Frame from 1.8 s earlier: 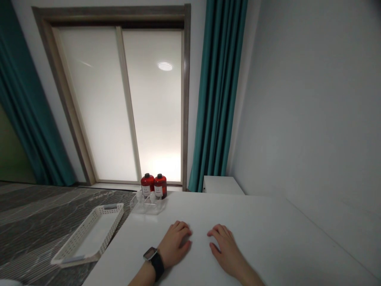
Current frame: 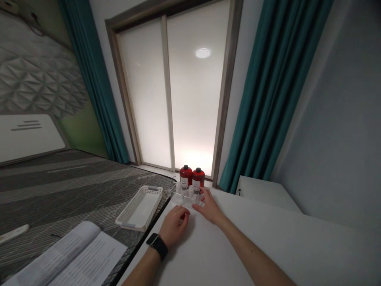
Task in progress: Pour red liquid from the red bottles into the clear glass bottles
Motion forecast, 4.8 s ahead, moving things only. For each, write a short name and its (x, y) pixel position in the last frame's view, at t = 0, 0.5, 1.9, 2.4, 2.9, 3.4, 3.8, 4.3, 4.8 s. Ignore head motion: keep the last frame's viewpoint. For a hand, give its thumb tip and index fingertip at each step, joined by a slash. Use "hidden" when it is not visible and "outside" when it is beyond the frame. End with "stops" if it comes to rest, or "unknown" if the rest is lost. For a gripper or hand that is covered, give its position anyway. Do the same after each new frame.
clear square glass bottle: (193, 201) (194, 198) (243, 233) (247, 246) (250, 253) (250, 251) (244, 254) (243, 251) (241, 251)
white pump cap with tube: (191, 191) (192, 189) (252, 228) (252, 233) (260, 243) (250, 232) (245, 238) (245, 239) (240, 234)
left hand: (187, 215)/(190, 217) (191, 223)/(195, 224) (243, 249)/(236, 219) (250, 262)/(244, 233) (248, 269)/(244, 233) (243, 242)/(242, 226) (247, 243)/(246, 237) (247, 244)/(242, 239) (241, 240)/(238, 234)
right hand: (194, 205)/(198, 188) (193, 201)/(196, 186) (254, 251)/(250, 224) (258, 244)/(256, 239) (258, 252)/(254, 226) (251, 265)/(248, 230) (244, 269)/(243, 233) (239, 268)/(242, 238) (251, 267)/(245, 242)

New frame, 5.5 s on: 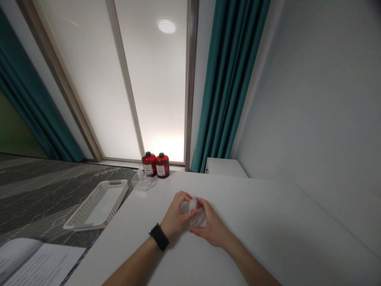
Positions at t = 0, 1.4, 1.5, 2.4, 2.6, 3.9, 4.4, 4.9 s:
clear square glass bottle: (195, 216) (197, 217) (197, 217) (198, 216) (200, 215) (203, 218) stops
white pump cap with tube: (193, 204) (197, 205) (197, 205) (198, 205) (200, 206) (208, 203) (207, 203) (224, 194)
left hand: (197, 209)/(192, 206) (195, 209)/(194, 204) (195, 209)/(195, 202) (195, 218)/(193, 201) (196, 225)/(196, 202) (200, 228)/(199, 203) stops
right hand: (194, 231)/(197, 200) (205, 228)/(198, 203) (205, 228)/(198, 203) (206, 228)/(200, 201) (205, 219)/(206, 190) (209, 207)/(207, 202) (208, 207)/(209, 201) (224, 196)/(230, 193)

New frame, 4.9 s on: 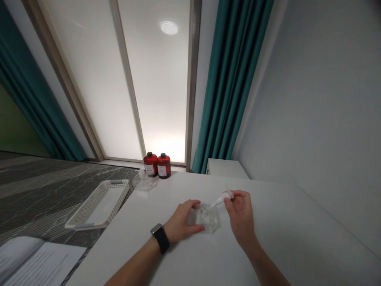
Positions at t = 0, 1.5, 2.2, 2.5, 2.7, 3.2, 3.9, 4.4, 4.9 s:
clear square glass bottle: (205, 218) (206, 218) (206, 218) (206, 218) (206, 218) (202, 215) (198, 212) stops
left hand: (201, 229)/(200, 204) (201, 228)/(201, 203) (201, 227)/(200, 203) (201, 227)/(201, 203) (201, 227)/(201, 203) (200, 225)/(200, 202) (181, 192)/(180, 179) (165, 159)/(166, 157) (166, 158)/(165, 154)
right hand: (226, 197)/(232, 194) (224, 200)/(227, 199) (224, 201)/(227, 199) (224, 201)/(227, 198) (225, 200)/(226, 193) (206, 217)/(205, 198) stops

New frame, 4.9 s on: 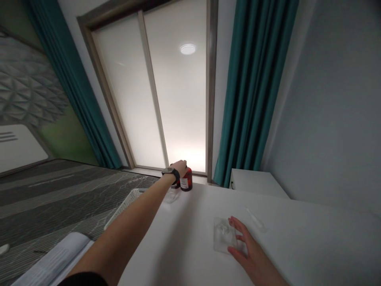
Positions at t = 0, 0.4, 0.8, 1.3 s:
red bottle with black cap: (186, 179) (187, 182) (189, 198) (184, 221)
left hand: (188, 169)/(186, 165) (189, 172)/(188, 168) (191, 183)/(189, 182) (189, 204)/(189, 202)

